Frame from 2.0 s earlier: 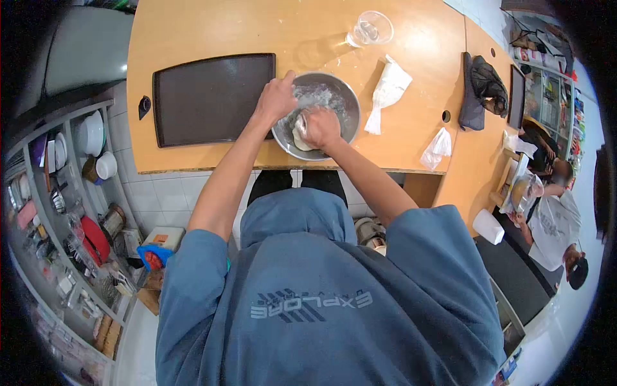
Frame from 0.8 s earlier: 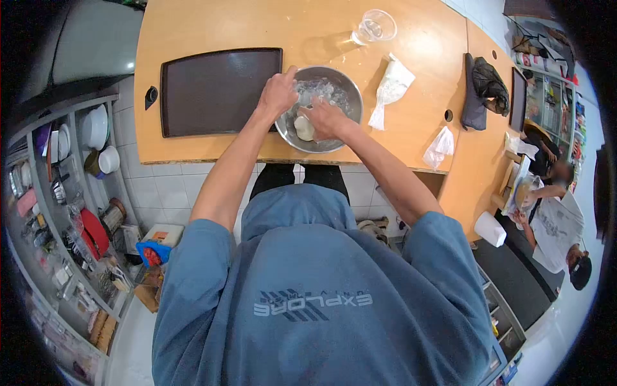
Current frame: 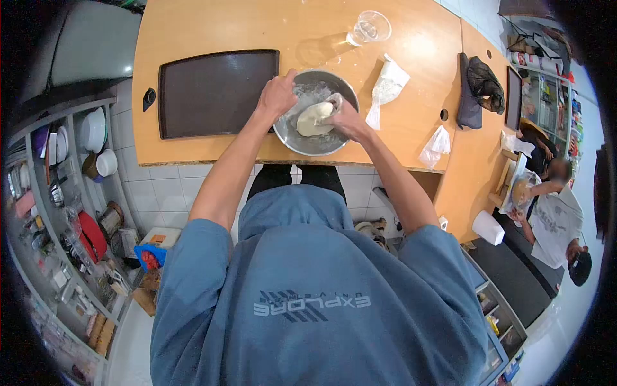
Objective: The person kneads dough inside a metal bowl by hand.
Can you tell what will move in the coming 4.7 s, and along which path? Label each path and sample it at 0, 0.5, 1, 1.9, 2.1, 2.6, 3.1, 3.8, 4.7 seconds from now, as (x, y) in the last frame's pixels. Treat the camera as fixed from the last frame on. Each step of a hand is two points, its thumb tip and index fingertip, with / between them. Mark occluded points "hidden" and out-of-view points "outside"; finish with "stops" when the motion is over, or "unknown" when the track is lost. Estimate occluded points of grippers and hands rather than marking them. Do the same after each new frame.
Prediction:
pale dough ball: (315, 119) (305, 121) (313, 125) (302, 120) (304, 119) (309, 123) (302, 126) (304, 122) (312, 129)
left hand: (294, 87)/(293, 78) (294, 89)/(293, 80) (294, 92)/(292, 80) (295, 89)/(293, 82) (294, 88)/(293, 79) (295, 87)/(294, 76) (296, 84)/(291, 79) (284, 94)/(285, 84) (290, 101)/(290, 83)
right hand: (316, 121)/(318, 103) (311, 122)/(311, 100) (313, 101)/(316, 96) (300, 110)/(304, 97) (303, 106)/(305, 95) (306, 107)/(315, 106) (300, 120)/(305, 110) (298, 111)/(303, 99) (304, 104)/(312, 107)

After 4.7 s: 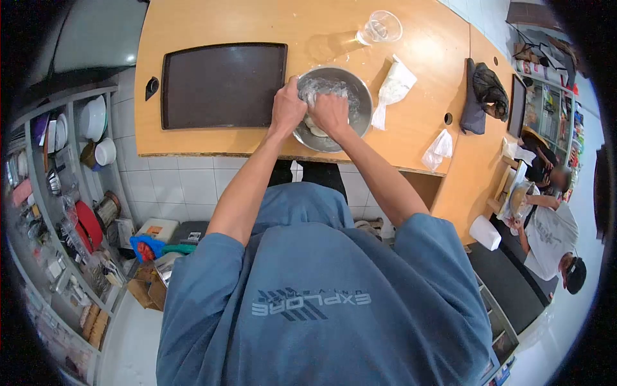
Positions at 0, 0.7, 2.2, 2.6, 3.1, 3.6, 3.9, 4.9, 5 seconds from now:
pale dough ball: (317, 125) (336, 117) (318, 119) (331, 110) (329, 106) (319, 111) (322, 115) (317, 118) (316, 116)
right hand: (311, 101)/(318, 104) (309, 102)/(314, 92) (321, 126)/(323, 110) (330, 110)/(336, 96) (333, 107)/(332, 91) (331, 122)/(323, 99) (331, 111)/(328, 101) (314, 100)/(318, 92) (314, 98)/(317, 92)

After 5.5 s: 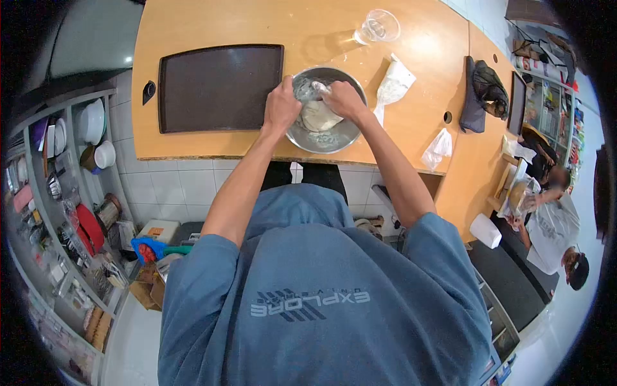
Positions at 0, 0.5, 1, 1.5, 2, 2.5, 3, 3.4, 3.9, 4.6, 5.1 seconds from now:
right hand: (320, 94)/(331, 99) (307, 117)/(313, 108) (306, 104)/(315, 92) (307, 96)/(313, 89) (313, 124)/(308, 103) (323, 122)/(315, 107) (324, 109)/(322, 90) (320, 110)/(314, 88) (321, 93)/(328, 98) (311, 97)/(317, 90) (306, 94)/(313, 86)

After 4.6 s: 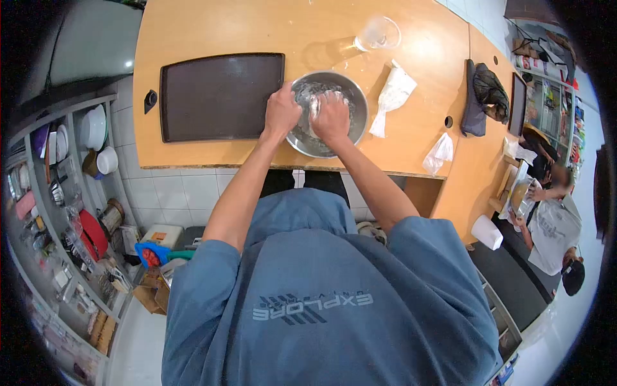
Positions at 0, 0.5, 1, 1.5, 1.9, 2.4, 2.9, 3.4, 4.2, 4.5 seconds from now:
pale dough ball: (315, 116) (314, 122) (321, 123) (318, 127) (319, 127) (325, 126) (317, 113) (314, 117) (319, 124) (316, 128)
right hand: (312, 106)/(318, 99) (307, 103)/(315, 95) (321, 104)/(319, 98) (316, 124)/(324, 105) (321, 127)/(321, 111) (329, 126)/(327, 114) (324, 115)/(321, 100) (322, 125)/(321, 103) (322, 110)/(322, 103) (317, 102)/(325, 109)

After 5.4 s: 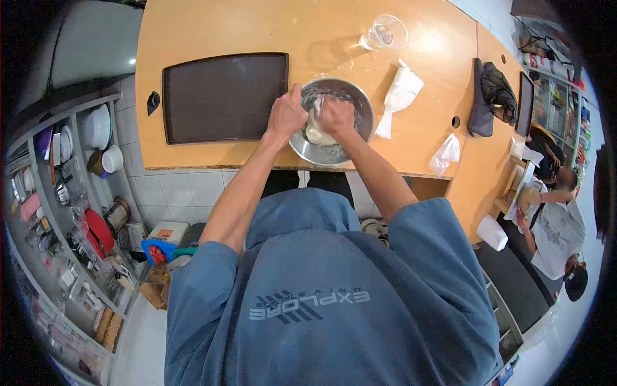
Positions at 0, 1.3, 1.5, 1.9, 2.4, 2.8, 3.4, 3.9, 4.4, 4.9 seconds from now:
right hand: (316, 107)/(325, 110) (313, 125)/(321, 114) (312, 119)/(320, 107) (311, 110)/(318, 99) (319, 139)/(311, 112) (329, 140)/(332, 110) (323, 128)/(319, 106) (320, 107)/(328, 111) (312, 123)/(320, 115) (305, 113)/(308, 110)

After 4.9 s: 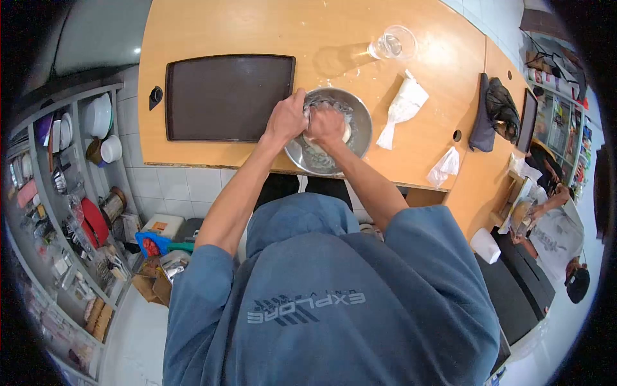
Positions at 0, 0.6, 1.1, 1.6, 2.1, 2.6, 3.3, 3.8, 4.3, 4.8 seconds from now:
pale dough ball: (328, 133) (322, 137) (318, 143) (307, 142) (317, 136) (321, 138) (330, 140) (317, 137) (322, 132) (317, 129)
right hand: (308, 118)/(312, 116) (328, 123)/(331, 117) (313, 124)/(320, 122) (307, 135)/(312, 128) (311, 125)/(314, 118) (327, 147)/(325, 126) (328, 129)/(329, 128) (317, 136)/(320, 120) (321, 116)/(326, 111) (314, 120)/(322, 114)

